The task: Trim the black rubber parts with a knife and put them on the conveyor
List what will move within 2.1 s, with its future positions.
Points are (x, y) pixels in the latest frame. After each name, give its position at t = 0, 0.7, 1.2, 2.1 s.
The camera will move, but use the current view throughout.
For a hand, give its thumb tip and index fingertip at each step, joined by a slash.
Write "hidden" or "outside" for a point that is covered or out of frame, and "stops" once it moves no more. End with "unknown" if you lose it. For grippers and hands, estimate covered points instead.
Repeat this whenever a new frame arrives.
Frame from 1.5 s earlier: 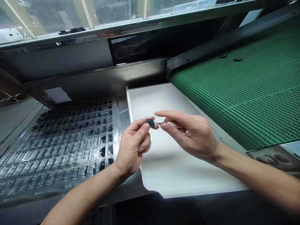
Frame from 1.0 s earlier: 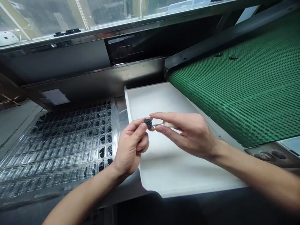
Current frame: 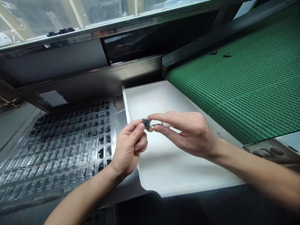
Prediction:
black rubber part: (146, 124) (146, 124) (147, 124) (153, 129)
left hand: (145, 122)/(150, 124) (145, 123)/(150, 123) (144, 123)/(150, 124) (152, 128)/(156, 126)
right hand: (155, 128)/(148, 119) (155, 127)/(148, 120) (156, 126)/(150, 120) (154, 128)/(151, 111)

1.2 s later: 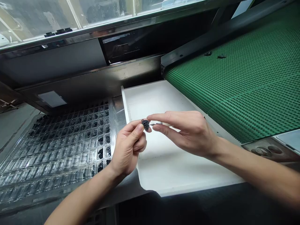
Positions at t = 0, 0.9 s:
black rubber part: (145, 124) (152, 129)
left hand: (143, 123)/(149, 124) (150, 128)/(154, 126)
right hand: (155, 126)/(148, 120) (153, 128)/(150, 111)

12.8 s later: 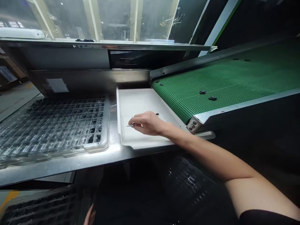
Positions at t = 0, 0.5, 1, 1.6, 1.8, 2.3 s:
black rubber part: (157, 83) (157, 83) (157, 83) (157, 83) (157, 83) (152, 104)
right hand: (135, 123)/(131, 125) (134, 127)/(131, 130) (131, 120)/(126, 119) (136, 125)/(131, 124) (136, 120)/(132, 119) (135, 117)/(131, 117)

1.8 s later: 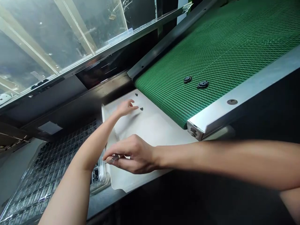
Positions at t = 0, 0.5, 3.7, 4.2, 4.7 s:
small trimming knife: (119, 157) (118, 152) hidden hidden (123, 162)
left hand: (136, 106)/(133, 102) (144, 109)/(140, 104) unknown

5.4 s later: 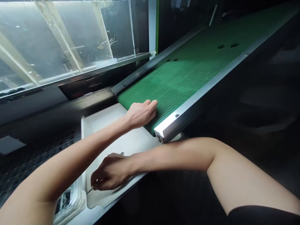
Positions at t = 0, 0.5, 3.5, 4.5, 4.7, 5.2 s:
small trimming knife: (97, 182) (100, 181) (99, 142) (98, 133) stops
black rubber part: (140, 111) (145, 108) (86, 137) (88, 138) (90, 139) (85, 136)
black rubber part: (144, 114) (148, 109) hidden (83, 150) (84, 151) (81, 150)
left hand: (155, 109)/(153, 109) (148, 112)/(149, 109) (89, 136)/(94, 135) (87, 135)/(94, 142) (88, 136)/(95, 142) (86, 136)/(93, 132)
right hand: (96, 188)/(93, 187) (98, 187)/(96, 185) (89, 131)/(91, 131) (92, 137)/(88, 131) (92, 139)/(89, 138) (96, 135)/(90, 131)

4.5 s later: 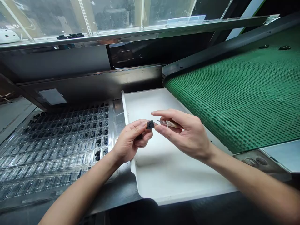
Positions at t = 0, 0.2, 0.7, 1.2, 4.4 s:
black rubber part: (150, 125) (151, 127) (146, 120) (147, 121) hidden
left hand: (149, 120)/(151, 131) (150, 121)/(153, 131) (146, 120)/(152, 118) (146, 120)/(151, 118) (21, 135)/(18, 137)
right hand: (155, 125)/(151, 115) (154, 127)/(149, 124) (157, 123)/(149, 114) (156, 124)/(150, 115) unknown

